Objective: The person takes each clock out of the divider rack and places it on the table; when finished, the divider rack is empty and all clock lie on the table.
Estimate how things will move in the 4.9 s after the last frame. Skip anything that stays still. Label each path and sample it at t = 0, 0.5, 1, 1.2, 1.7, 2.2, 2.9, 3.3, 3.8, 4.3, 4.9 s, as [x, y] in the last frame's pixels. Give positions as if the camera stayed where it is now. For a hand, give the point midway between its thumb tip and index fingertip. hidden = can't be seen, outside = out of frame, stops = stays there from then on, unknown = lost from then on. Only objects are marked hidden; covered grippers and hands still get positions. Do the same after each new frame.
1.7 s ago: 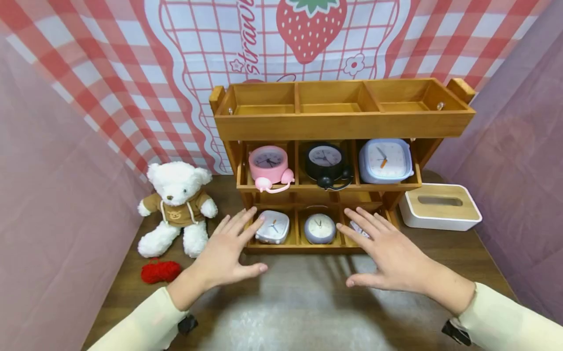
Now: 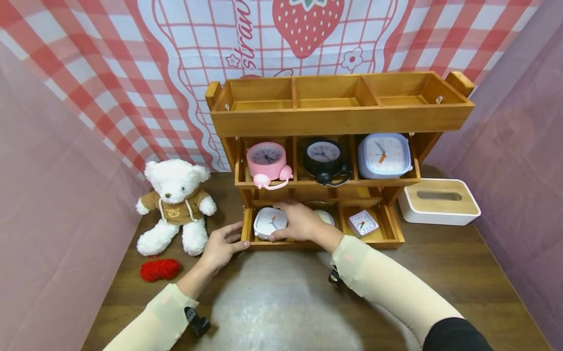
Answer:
white rounded-square clock: [270, 224] [268, 227] [268, 226] [268, 224] [269, 221] [274, 248] [266, 283] stops
right hand: [271, 221] [265, 225] [265, 224] [265, 224] [268, 220] [273, 247] [265, 283] [262, 283] [262, 277] [267, 277] [300, 254]

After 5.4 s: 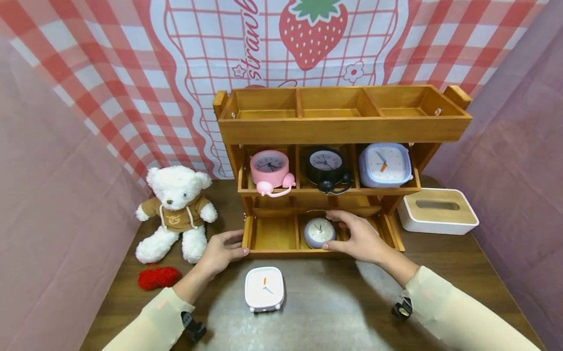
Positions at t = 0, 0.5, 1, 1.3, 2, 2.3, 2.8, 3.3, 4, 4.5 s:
gray round clock with metal handle: [319, 232] [320, 232] [320, 231] [319, 231] [320, 229] [320, 236] [319, 246] [318, 248] [318, 270] [316, 293]
right hand: [323, 229] [320, 229] [315, 229] [313, 230] [315, 227] [316, 233] [316, 243] [317, 247] [321, 270] [319, 292]

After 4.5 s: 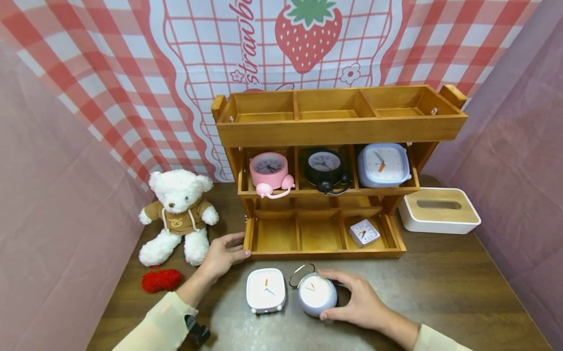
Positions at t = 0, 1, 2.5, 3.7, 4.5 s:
small lavender square clock: [364, 232] [364, 232] [364, 231] [363, 230] [369, 252]
right hand: [319, 293] [327, 296] [364, 229] [361, 226] [368, 250]

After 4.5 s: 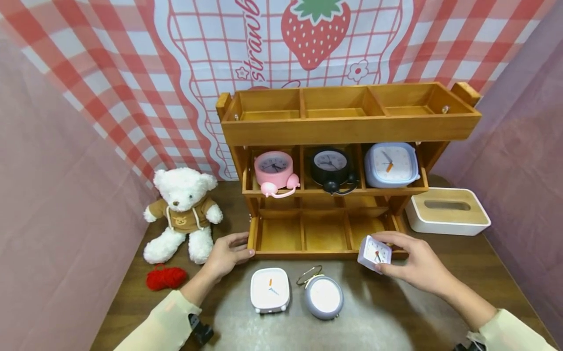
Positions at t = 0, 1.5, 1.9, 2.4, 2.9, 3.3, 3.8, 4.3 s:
small lavender square clock: [376, 253] [379, 297] stops
right hand: [374, 251] [376, 298] [377, 299] [363, 265] [314, 222] [286, 199] [271, 183] [271, 187]

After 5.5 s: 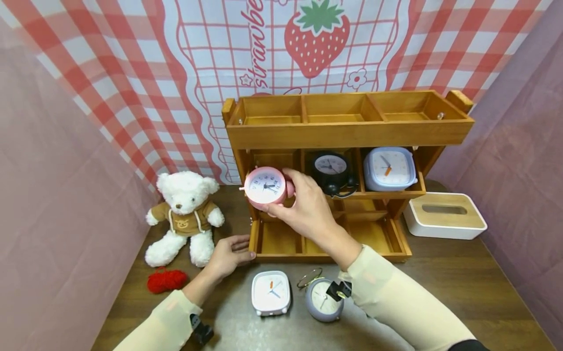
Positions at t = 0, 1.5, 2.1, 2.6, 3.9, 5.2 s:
pink twin-bell alarm clock: [267, 187] [291, 246] [292, 308] [276, 341] [268, 347] [268, 345]
right hand: [274, 189] [299, 246] [298, 305] [284, 338] [275, 343] [314, 239]

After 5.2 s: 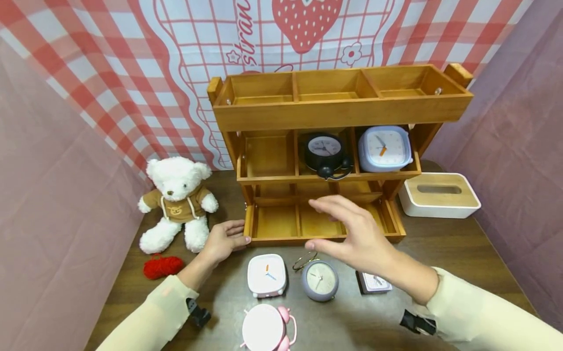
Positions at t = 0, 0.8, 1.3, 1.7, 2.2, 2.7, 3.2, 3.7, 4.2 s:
black twin-bell alarm clock: [325, 152] [324, 153] [323, 161] [323, 162] [319, 165] [319, 167] [320, 171] [320, 206] [331, 266]
right hand: [308, 225] [324, 167] [323, 171] [324, 171] [326, 167] [327, 171] [326, 175] [328, 209] [338, 267]

